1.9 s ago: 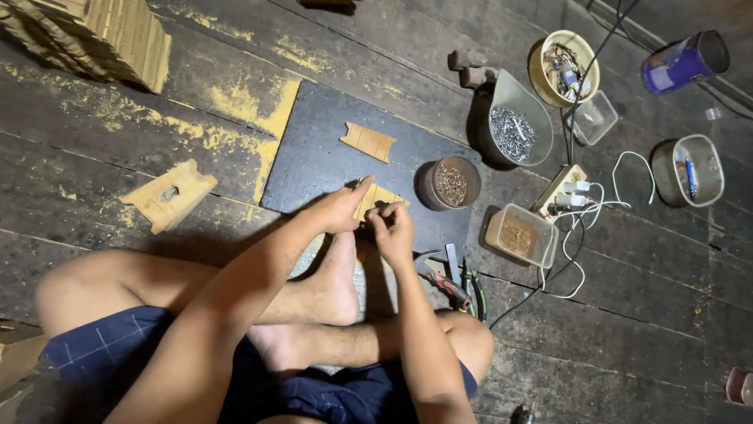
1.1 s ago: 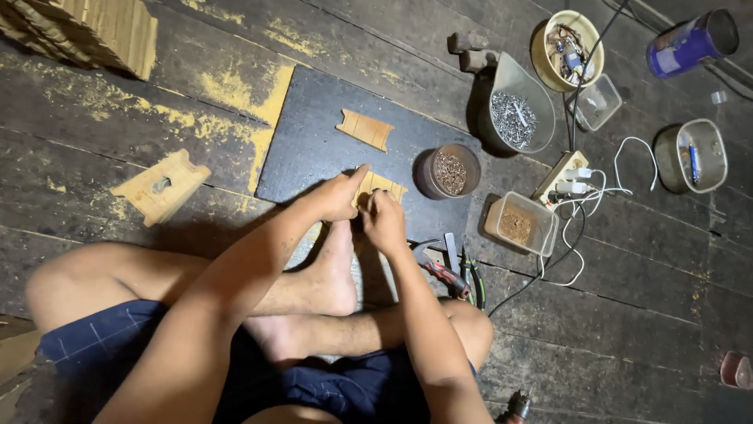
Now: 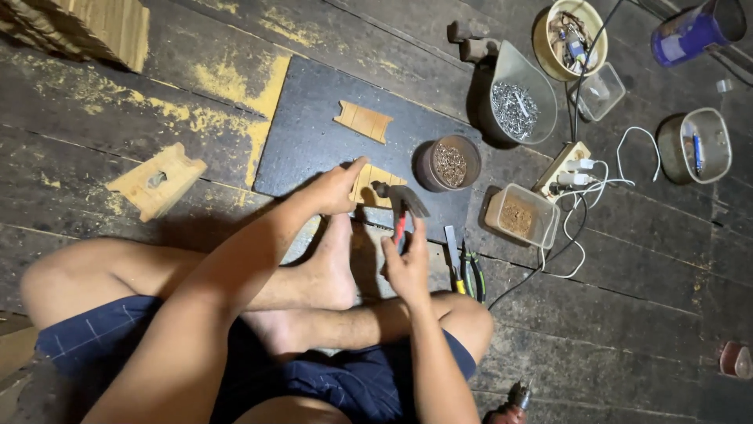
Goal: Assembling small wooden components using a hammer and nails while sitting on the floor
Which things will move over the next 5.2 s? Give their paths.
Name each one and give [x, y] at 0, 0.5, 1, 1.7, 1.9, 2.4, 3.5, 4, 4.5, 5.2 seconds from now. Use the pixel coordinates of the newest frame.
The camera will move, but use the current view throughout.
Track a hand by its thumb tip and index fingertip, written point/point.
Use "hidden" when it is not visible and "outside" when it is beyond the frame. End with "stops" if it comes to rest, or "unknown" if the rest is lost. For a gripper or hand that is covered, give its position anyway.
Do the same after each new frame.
claw hammer with red and black handle: [401, 223] [384, 222] [383, 222] [393, 227] [395, 229] [391, 228] [393, 219] [386, 271] [365, 286] [365, 286]
left hand: [351, 210]/[363, 158] [354, 208]/[364, 159] [352, 206]/[363, 158] [350, 205]/[361, 157] [353, 205]/[362, 157] [352, 206]/[362, 158] [351, 203]/[361, 157] [361, 194]/[363, 160] [372, 187]/[355, 182] [372, 182]/[357, 174]
right hand: [387, 241]/[414, 209] [374, 243]/[391, 210] [371, 243]/[389, 216] [375, 242]/[384, 234] [376, 242]/[385, 239] [375, 243]/[383, 234] [381, 237]/[384, 224] [382, 284]/[383, 270] [440, 156]/[439, 153] [439, 148]/[439, 147]

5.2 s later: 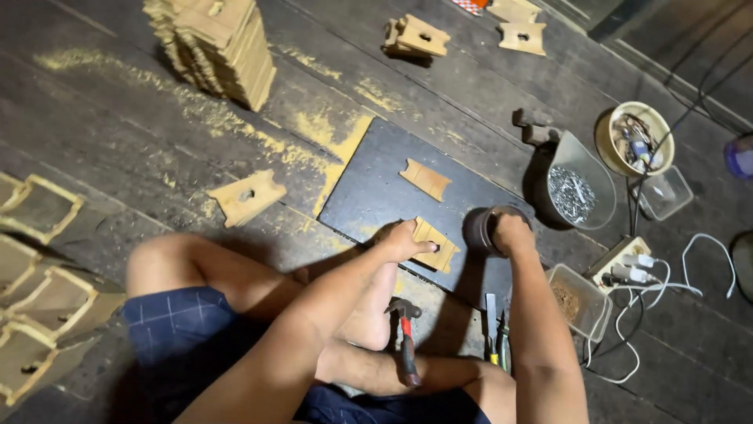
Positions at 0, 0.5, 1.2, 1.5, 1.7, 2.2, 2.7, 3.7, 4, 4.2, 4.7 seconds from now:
claw hammer with red and black handle: [406, 337] [406, 337] [406, 337] [406, 337] [406, 337] [406, 337] [450, 340] [465, 299] [472, 301] [467, 299] [464, 293]
right hand: [502, 229]/[503, 228] [499, 232]/[500, 233] [444, 275]/[443, 277] [440, 274]/[442, 274] [438, 274]/[440, 273] [433, 282]/[441, 277] [457, 336]/[453, 331] [447, 307]/[456, 303] [449, 312]/[460, 308] [446, 311]/[456, 302] [443, 306]/[456, 294]

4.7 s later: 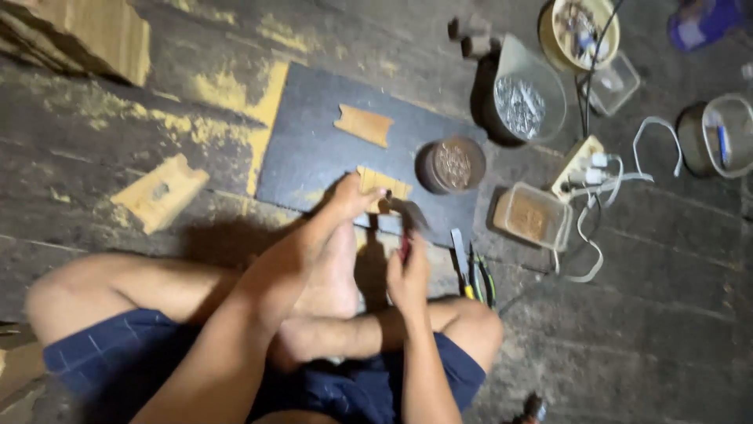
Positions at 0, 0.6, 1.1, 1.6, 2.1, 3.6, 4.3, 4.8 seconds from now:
small wooden box assembly: [384, 191] [387, 189] [386, 189] [404, 209] [369, 193] [382, 200] [374, 207] [371, 204]
grooved wooden panel: [364, 125] [364, 125] [364, 125] [364, 125] [364, 125] [383, 193] [377, 200] [373, 196]
claw hammer with red and black handle: [408, 237] [423, 242] [418, 247] [444, 275] stops
left hand: [383, 192]/[367, 189] [387, 188]/[368, 183] [385, 189]/[367, 179] [406, 207]/[420, 165] [359, 191]/[341, 164] [366, 219]/[373, 172] [341, 208]/[371, 176] [344, 216]/[356, 177]
right hand: [393, 252]/[404, 236] [403, 252]/[420, 245] [409, 268]/[427, 237] [395, 227]/[403, 221] [457, 160]/[463, 141] [383, 220]/[401, 203] [378, 230]/[389, 223] [387, 224]/[393, 220]

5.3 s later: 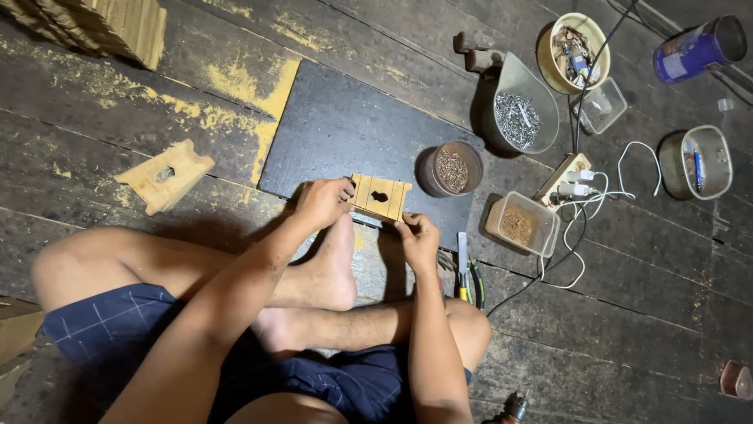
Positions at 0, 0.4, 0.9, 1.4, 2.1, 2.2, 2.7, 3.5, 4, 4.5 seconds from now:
left hand: [349, 208]/[350, 196] [348, 206]/[345, 205] [345, 203]/[341, 204] [352, 203]/[350, 195] [377, 212]/[376, 200] [377, 214]/[375, 202] [378, 214]/[375, 207] stops
right hand: [396, 224]/[405, 224] [395, 226]/[402, 225] [393, 221]/[400, 220] [396, 222]/[405, 222] [396, 223]/[404, 225] [397, 223]/[404, 224] [397, 226]/[403, 224] [452, 167]/[453, 168] [451, 168]/[448, 166] [434, 191]/[434, 174]

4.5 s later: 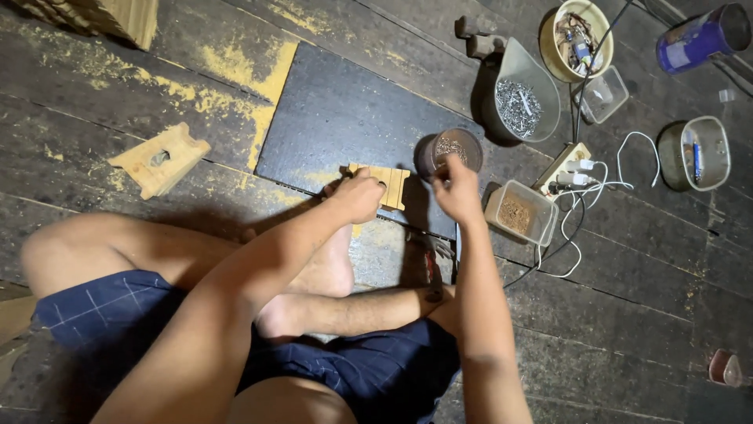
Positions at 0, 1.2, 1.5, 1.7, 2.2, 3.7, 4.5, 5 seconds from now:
claw hammer with red and black handle: [431, 265] [431, 265] [431, 265] [431, 265] [431, 265] [431, 265] [419, 230] [399, 214]
right hand: [435, 182]/[436, 164] [398, 211]/[401, 201] [398, 211]/[402, 201] [401, 206]/[408, 200] [388, 207]/[391, 200] [398, 206]/[399, 193] [412, 247]/[453, 222] [405, 239]/[418, 206]

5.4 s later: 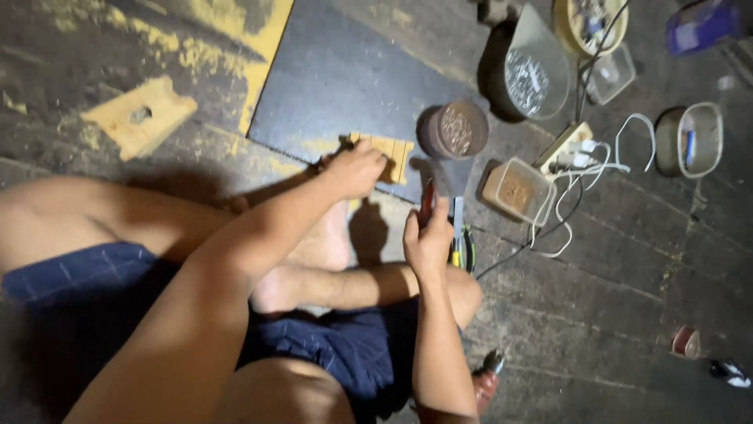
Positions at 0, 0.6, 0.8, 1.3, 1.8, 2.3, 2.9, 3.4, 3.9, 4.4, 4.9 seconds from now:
claw hammer with red and black handle: [428, 200] [420, 206] [426, 206] [430, 200] [412, 200] [429, 233] [385, 240] stops
left hand: [374, 174]/[376, 169] [376, 173]/[380, 167] [374, 173]/[377, 168] [374, 169]/[373, 167] [375, 172]/[378, 165] [364, 170]/[376, 152] [347, 169]/[349, 161] [352, 167]/[345, 167] [351, 164]/[348, 166] [355, 169]/[355, 163] [355, 170]/[351, 170]
right hand: [410, 218]/[426, 188] [404, 224]/[418, 201] [410, 223]/[427, 200] [413, 218]/[424, 204] [401, 224]/[406, 202] [429, 243]/[433, 235] [463, 132]/[461, 129] [470, 130]/[467, 124] [472, 136]/[476, 124] [483, 134]/[481, 123] [402, 162]/[407, 144]

